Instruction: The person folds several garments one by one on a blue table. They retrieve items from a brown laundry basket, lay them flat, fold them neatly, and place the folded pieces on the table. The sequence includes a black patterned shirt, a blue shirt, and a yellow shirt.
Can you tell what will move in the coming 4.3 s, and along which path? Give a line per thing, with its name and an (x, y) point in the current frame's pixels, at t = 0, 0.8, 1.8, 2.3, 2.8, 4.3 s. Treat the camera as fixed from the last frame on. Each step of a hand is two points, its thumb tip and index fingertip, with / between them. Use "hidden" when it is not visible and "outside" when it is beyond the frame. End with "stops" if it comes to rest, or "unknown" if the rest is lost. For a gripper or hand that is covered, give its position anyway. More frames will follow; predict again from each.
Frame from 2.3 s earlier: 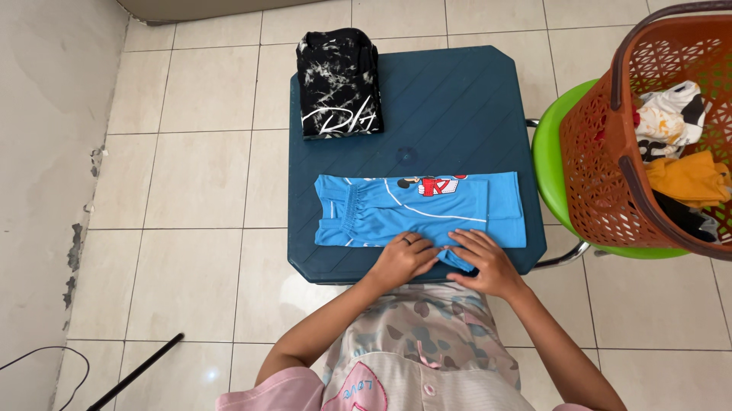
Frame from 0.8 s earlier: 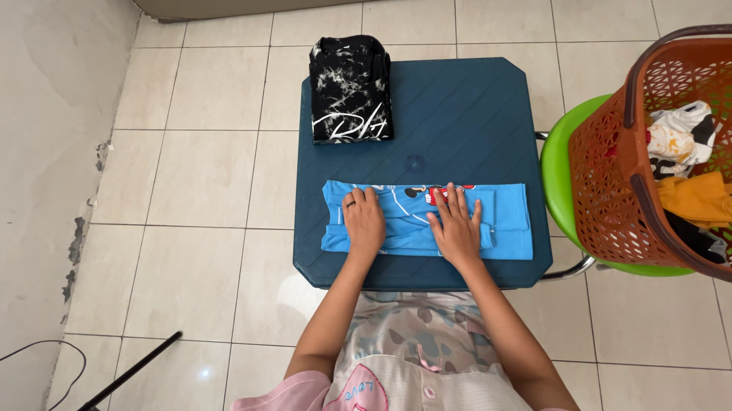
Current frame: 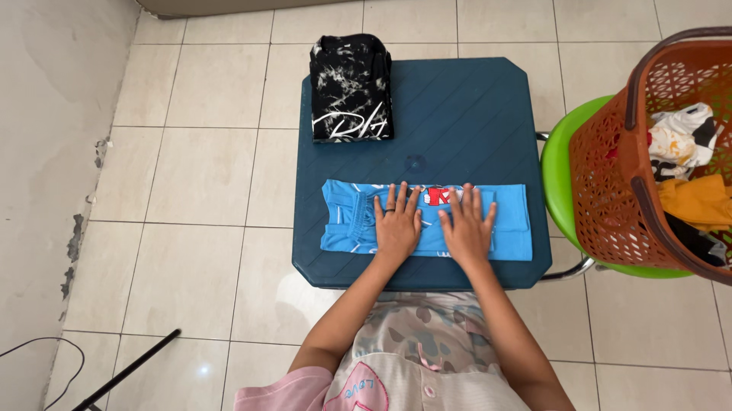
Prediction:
light blue printed shirt: (426, 220) (426, 222) (382, 215) (368, 214) (373, 215) (407, 203)
left hand: (418, 213)/(416, 188) (433, 216)/(424, 190) (357, 202)/(383, 189) (330, 207)/(317, 174) (381, 204)/(377, 182) (383, 196)/(386, 191)
right hand: (442, 212)/(454, 189) (497, 216)/(513, 225) (424, 208)/(430, 181) (385, 218)/(391, 189) (389, 218)/(393, 191) (429, 217)/(439, 207)

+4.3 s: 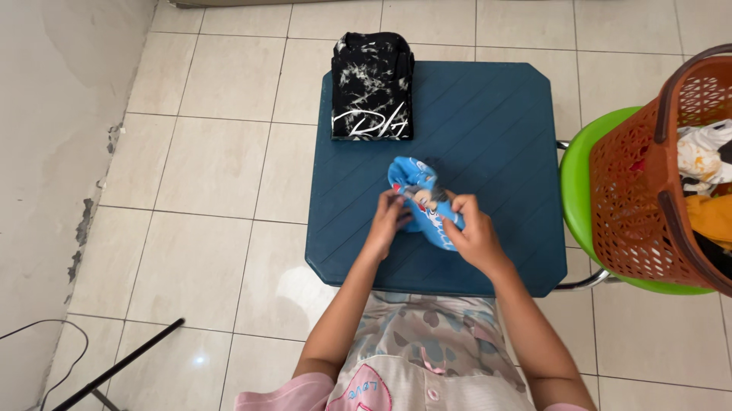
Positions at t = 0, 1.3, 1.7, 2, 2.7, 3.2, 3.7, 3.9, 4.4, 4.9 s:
light blue printed shirt: (424, 204) (443, 226) (444, 227) (444, 225) (442, 220) (466, 121) (456, 88) (458, 85) (453, 90) (453, 90)
left hand: (401, 196)/(403, 191) (425, 211)/(423, 173) (426, 214)/(428, 173) (418, 204)/(409, 190) (417, 199)/(410, 186) (437, 95)/(435, 82) (429, 64)/(421, 44) (432, 69)/(426, 36) (459, 80)/(456, 56) (460, 84)/(458, 57)
right hand: (446, 220)/(458, 211) (489, 201)/(489, 192) (475, 198)/(476, 183) (471, 206)/(486, 180) (464, 208)/(469, 201) (489, 113)/(498, 100) (480, 75)/(486, 64) (477, 78)/(494, 58) (463, 81)/(474, 60) (464, 89)/(476, 67)

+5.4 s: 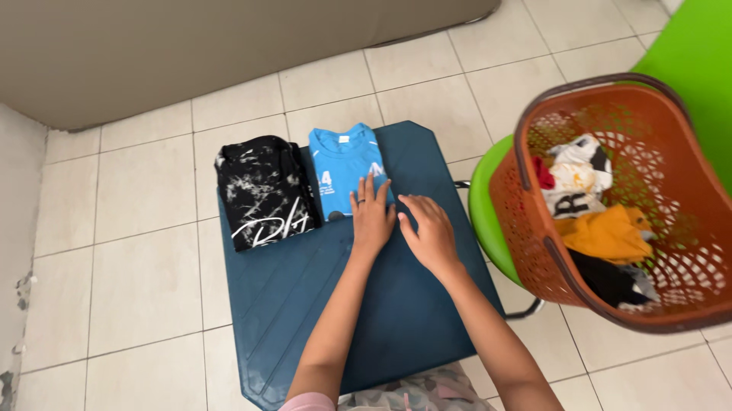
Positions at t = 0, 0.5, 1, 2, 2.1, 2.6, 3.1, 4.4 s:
mustard yellow shirt: (605, 234) (605, 234) (605, 234) (640, 226) (653, 222) (720, 220) (626, 224) (424, 262)
left hand: (393, 207)/(386, 179) (524, 226)/(541, 200) (609, 248)/(635, 226) (616, 241)/(623, 216) (626, 227)/(637, 209) outside (645, 194)/(613, 190) (330, 317)/(342, 302)
right hand: (401, 216)/(402, 196) (547, 288)/(550, 263) (652, 257)/(654, 221) (728, 213)/(714, 203) outside outside (664, 238)/(650, 226) (417, 239)/(404, 224)

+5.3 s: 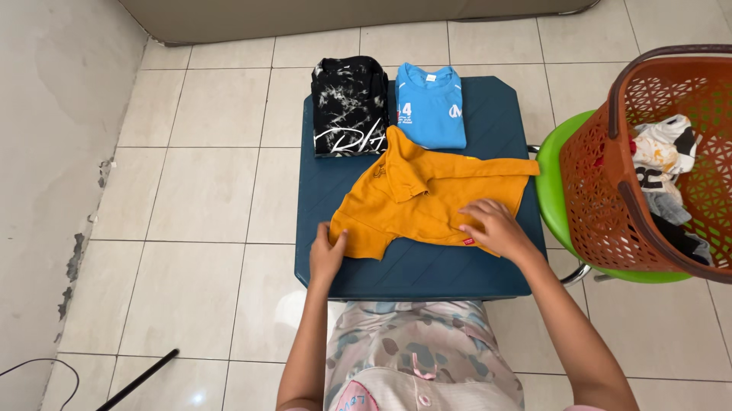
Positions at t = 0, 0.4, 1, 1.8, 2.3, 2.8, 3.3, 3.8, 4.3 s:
mustard yellow shirt: (429, 200) (431, 198) (423, 223) (415, 237) (420, 238) (419, 233) (417, 224) (414, 217) (411, 225)
left hand: (345, 229)/(335, 226) (345, 216)/(339, 202) (349, 262)/(333, 242) (344, 233)/(332, 219) (377, 232)/(392, 201) (374, 177)/(368, 169) (361, 165)/(362, 151) (326, 151)/(315, 137) (395, 212)/(397, 190)
right hand: (461, 228)/(461, 211) (471, 248)/(469, 233) (486, 261)/(477, 246) (463, 292)/(458, 263) (464, 203)/(456, 180) (474, 181)/(471, 173) (487, 167)/(491, 164) (492, 152)/(503, 139) (407, 216)/(415, 188)

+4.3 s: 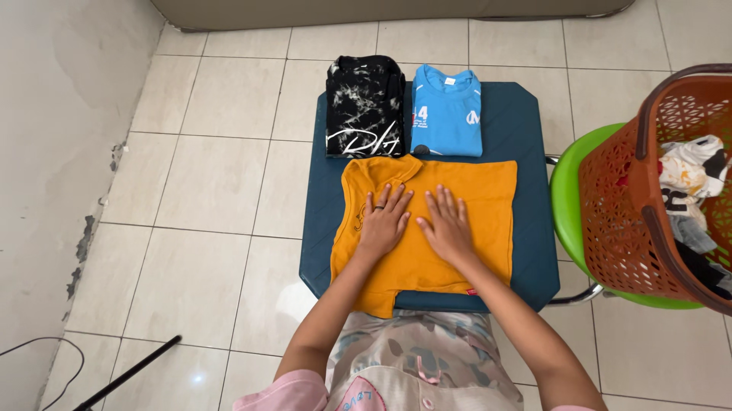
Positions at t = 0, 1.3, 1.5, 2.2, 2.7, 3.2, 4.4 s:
mustard yellow shirt: (421, 228) (423, 231) (425, 232) (428, 209) stops
left hand: (406, 214)/(410, 191) (336, 306)/(368, 274) (326, 297)/(363, 275) (353, 191)/(350, 205) (344, 215)/(337, 216) (352, 223)/(340, 210) (404, 244)/(403, 225)
right hand: (418, 219)/(428, 191) (478, 303)/(479, 295) (490, 306)/(486, 293) (505, 229)/(504, 229) (509, 229)/(511, 229) (504, 231)/(515, 234) (424, 240)/(429, 232)

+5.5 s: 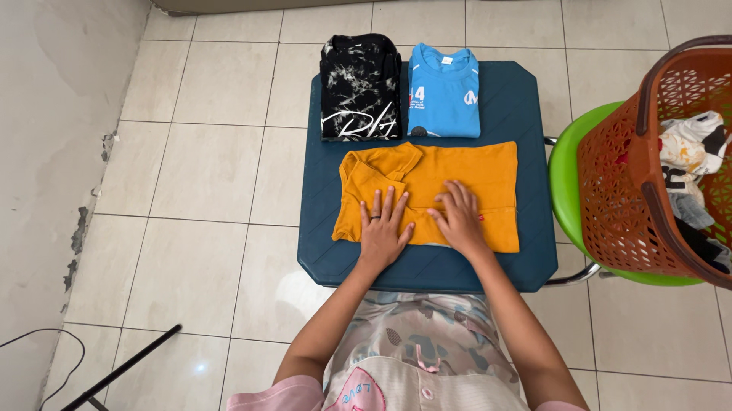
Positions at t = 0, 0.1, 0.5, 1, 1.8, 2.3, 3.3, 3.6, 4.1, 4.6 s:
left hand: (411, 224)/(405, 193) (412, 224)/(410, 194) (423, 233)/(435, 211) (424, 233)/(434, 206) (356, 217)/(344, 187) (348, 185)/(373, 193) (379, 190)/(396, 166) (379, 191)/(382, 160) (375, 197)/(386, 167) (373, 181)/(391, 167)
right hand: (428, 211)/(439, 201) (439, 216)/(450, 204) (463, 208)/(474, 208) (458, 205)/(472, 192) (453, 207)/(468, 189) (397, 195)/(402, 188) (437, 202)/(430, 185) (389, 231)/(384, 201) (407, 223)/(405, 196) (483, 175)/(481, 152)

